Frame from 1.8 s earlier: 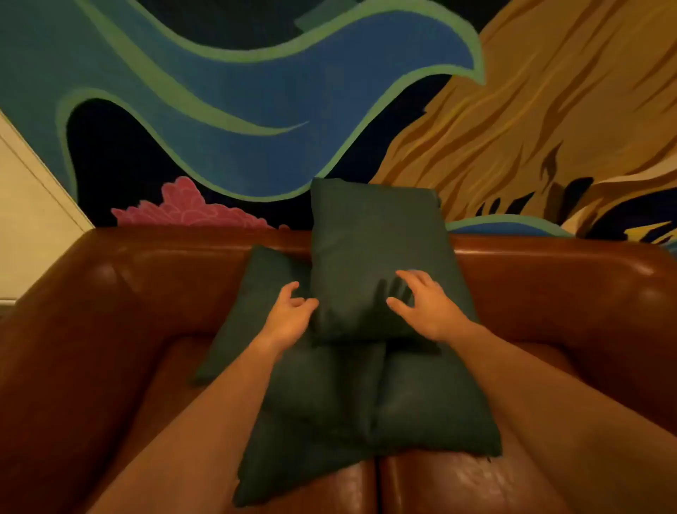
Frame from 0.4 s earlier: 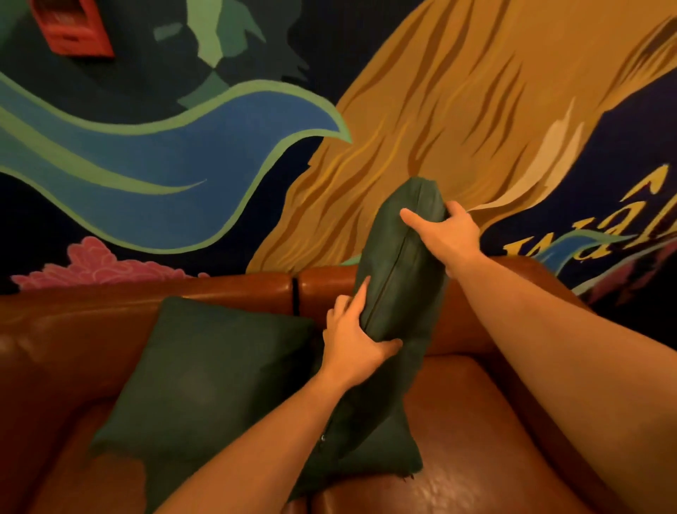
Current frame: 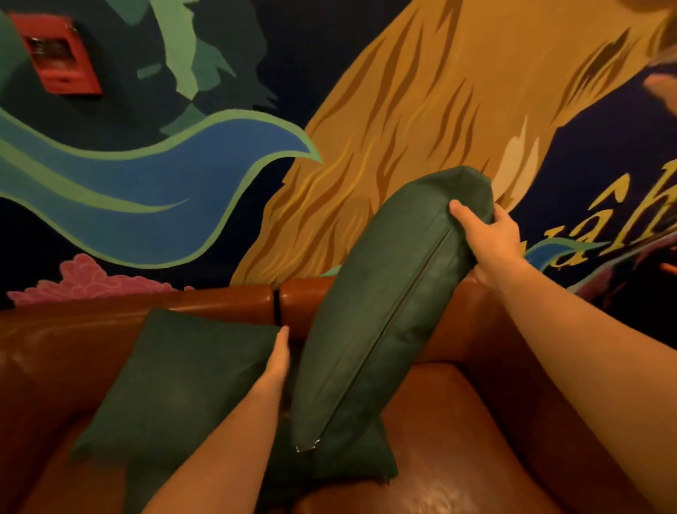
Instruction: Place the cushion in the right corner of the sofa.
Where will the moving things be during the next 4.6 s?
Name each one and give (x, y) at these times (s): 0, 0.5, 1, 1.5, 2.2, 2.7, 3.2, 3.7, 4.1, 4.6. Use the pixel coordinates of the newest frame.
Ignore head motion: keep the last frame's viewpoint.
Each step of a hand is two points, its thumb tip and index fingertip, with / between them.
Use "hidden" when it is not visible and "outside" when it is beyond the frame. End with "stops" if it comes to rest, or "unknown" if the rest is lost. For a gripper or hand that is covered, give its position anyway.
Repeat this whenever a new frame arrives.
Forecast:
dark green cushion: (386, 307) (367, 311) (446, 319) (478, 391) (484, 388) (477, 381) (497, 370) (517, 385) (524, 382) (526, 384)
left hand: (291, 322)/(313, 340) (300, 293)/(296, 290) (387, 318)/(379, 287) (415, 334)/(400, 342) (414, 323)/(410, 330) (411, 325)/(404, 323) (449, 328)/(446, 316) (475, 328)/(464, 330) (483, 325)/(477, 316) (482, 333)/(477, 331)
right hand: (450, 202)/(460, 198) (484, 275)/(475, 288) (520, 334)/(537, 340) (557, 397)/(544, 415) (563, 406)/(576, 405) (522, 421)/(538, 387) (533, 413)/(543, 379) (551, 415)/(567, 398) (560, 414)/(580, 403) (555, 410)/(568, 402)

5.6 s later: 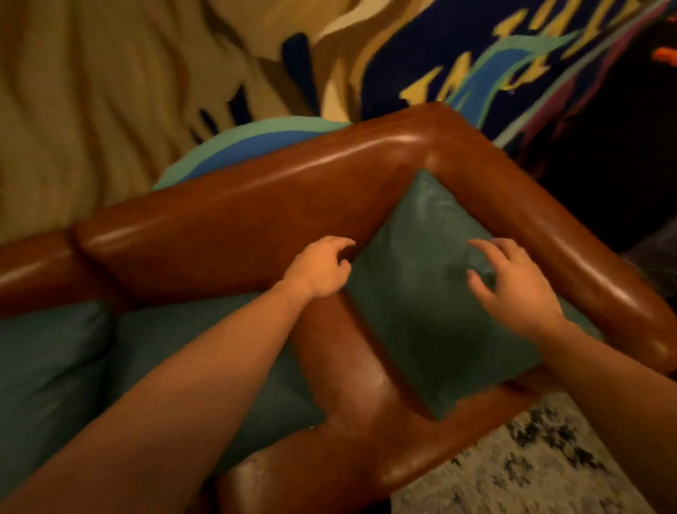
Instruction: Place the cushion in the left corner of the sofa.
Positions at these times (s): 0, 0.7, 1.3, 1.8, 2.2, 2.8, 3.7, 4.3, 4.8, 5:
dark green cushion: (48, 376) (48, 376) outside outside outside outside outside outside outside outside
left hand: (345, 262)/(352, 243) outside outside outside outside outside outside outside outside outside
right hand: (467, 278)/(471, 246) (38, 411)/(61, 371) outside/(44, 389) outside/(5, 352) outside/(27, 289) outside outside outside outside outside

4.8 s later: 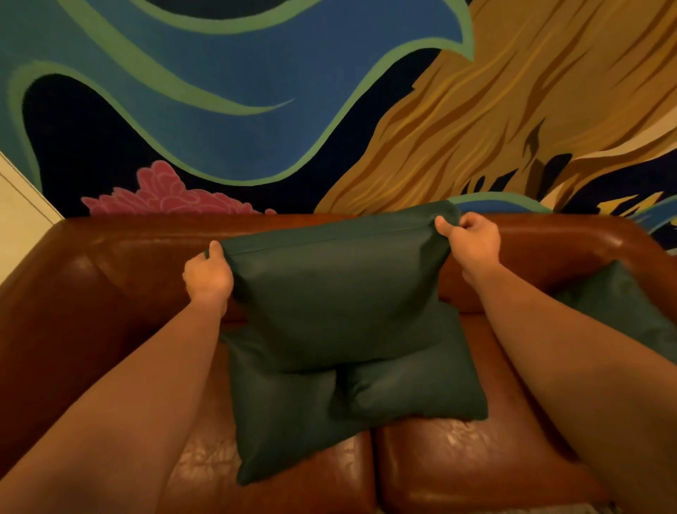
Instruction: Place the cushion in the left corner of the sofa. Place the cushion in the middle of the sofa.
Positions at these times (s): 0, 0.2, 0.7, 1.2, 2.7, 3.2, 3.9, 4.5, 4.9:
dark green cushion: (338, 291) (347, 297) (287, 304) (19, 400) (91, 385) (92, 381) (90, 381) (116, 370) (116, 370)
left hand: (211, 242)/(223, 265) (216, 250)/(227, 263) (92, 287)/(117, 316) outside (20, 449)/outside (53, 441)/outside (6, 442)/outside (189, 361)/(189, 348) (261, 369)/(224, 375)
right hand: (437, 220)/(450, 234) (446, 218)/(449, 222) (383, 186)/(394, 190) (149, 220)/(162, 217) (96, 327)/(114, 307) (106, 331)/(105, 302) (107, 328)/(92, 311) (293, 293)/(292, 285) (351, 340)/(391, 316)

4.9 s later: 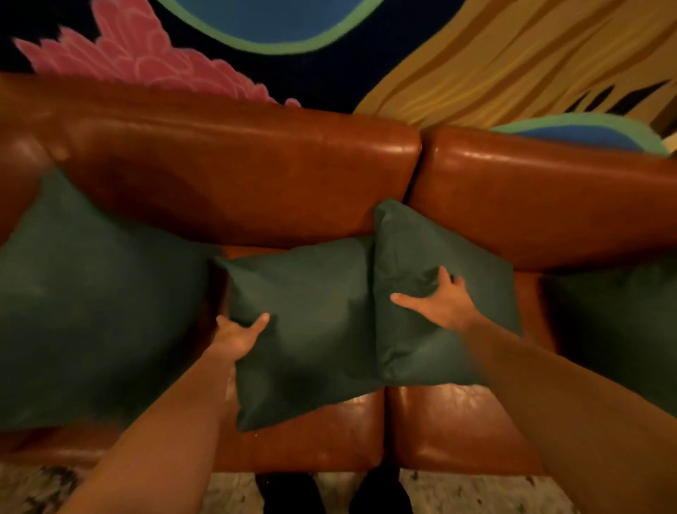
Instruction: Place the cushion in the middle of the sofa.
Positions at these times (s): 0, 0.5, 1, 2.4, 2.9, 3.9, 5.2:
dark green cushion: (439, 302) (458, 301) (435, 298) (559, 319) (519, 327) (648, 381) (543, 280)
dark green cushion: (309, 323) (293, 313) (222, 308) (185, 287) stops
left hand: (270, 312)/(223, 312) (251, 292)/(226, 283) (251, 264)/(236, 230) (455, 318)/(403, 242) (401, 268)/(389, 279) (529, 239)/(529, 239) (392, 240)/(371, 234)
right hand: (393, 295)/(443, 268) (422, 307)/(452, 264) (420, 305)/(453, 263) (638, 250)/(623, 259) (628, 311)/(611, 325) (548, 234)/(535, 210) outside

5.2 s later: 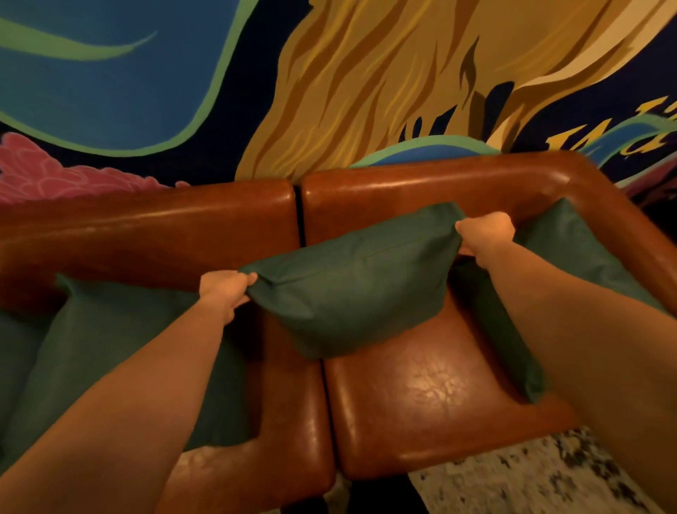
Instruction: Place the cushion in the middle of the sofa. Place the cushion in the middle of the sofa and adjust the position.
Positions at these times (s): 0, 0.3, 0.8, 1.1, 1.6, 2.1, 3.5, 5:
dark green cushion: (360, 281) (376, 291) (383, 282) (388, 274) (393, 270) (398, 273) (403, 264) (403, 264)
dark green cushion: (116, 355) (116, 355) (116, 355) (116, 355) (116, 355) (116, 355) (116, 355) (282, 332)
left hand: (258, 278)/(246, 277) (291, 243)/(276, 252) (307, 247)/(307, 254) (312, 239)/(310, 248) (360, 261)/(324, 232) (362, 254)/(329, 225) (203, 299)/(213, 293) (208, 386)/(214, 378)
right hand: (460, 228)/(463, 232) (472, 236)/(483, 236) (458, 214)/(463, 214) (468, 206)/(473, 209) (446, 239)/(449, 223) (450, 235)/(456, 226) (290, 247)/(288, 256) (193, 313)/(259, 269)

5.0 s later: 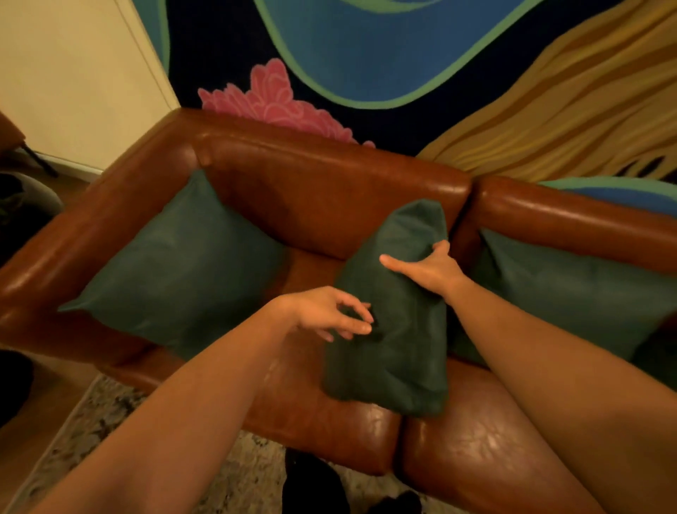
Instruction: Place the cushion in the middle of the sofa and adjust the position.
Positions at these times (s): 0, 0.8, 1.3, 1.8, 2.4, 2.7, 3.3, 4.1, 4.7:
dark green cushion: (185, 270) (185, 270) (185, 270) (185, 270) (185, 270) (185, 270) (185, 270) (185, 270) (160, 249)
dark green cushion: (394, 313) (431, 373) (427, 379) (362, 317) (359, 282) (361, 277) (357, 273) (364, 281) (364, 281)
left hand: (371, 327)/(372, 322) (476, 377)/(481, 326) (368, 314)/(354, 324) (292, 242)/(283, 264) (295, 184)/(287, 196) (299, 176)/(289, 177) (307, 196)/(299, 196) (231, 183)/(235, 187) (139, 290)/(101, 273)
right hand: (380, 259)/(431, 246) (542, 327)/(533, 336) (592, 364)/(580, 386) (493, 297)/(484, 316) (463, 226)/(459, 250) (461, 216)/(457, 241) (419, 241)/(442, 236) (399, 192)/(407, 197) (197, 199)/(218, 194)

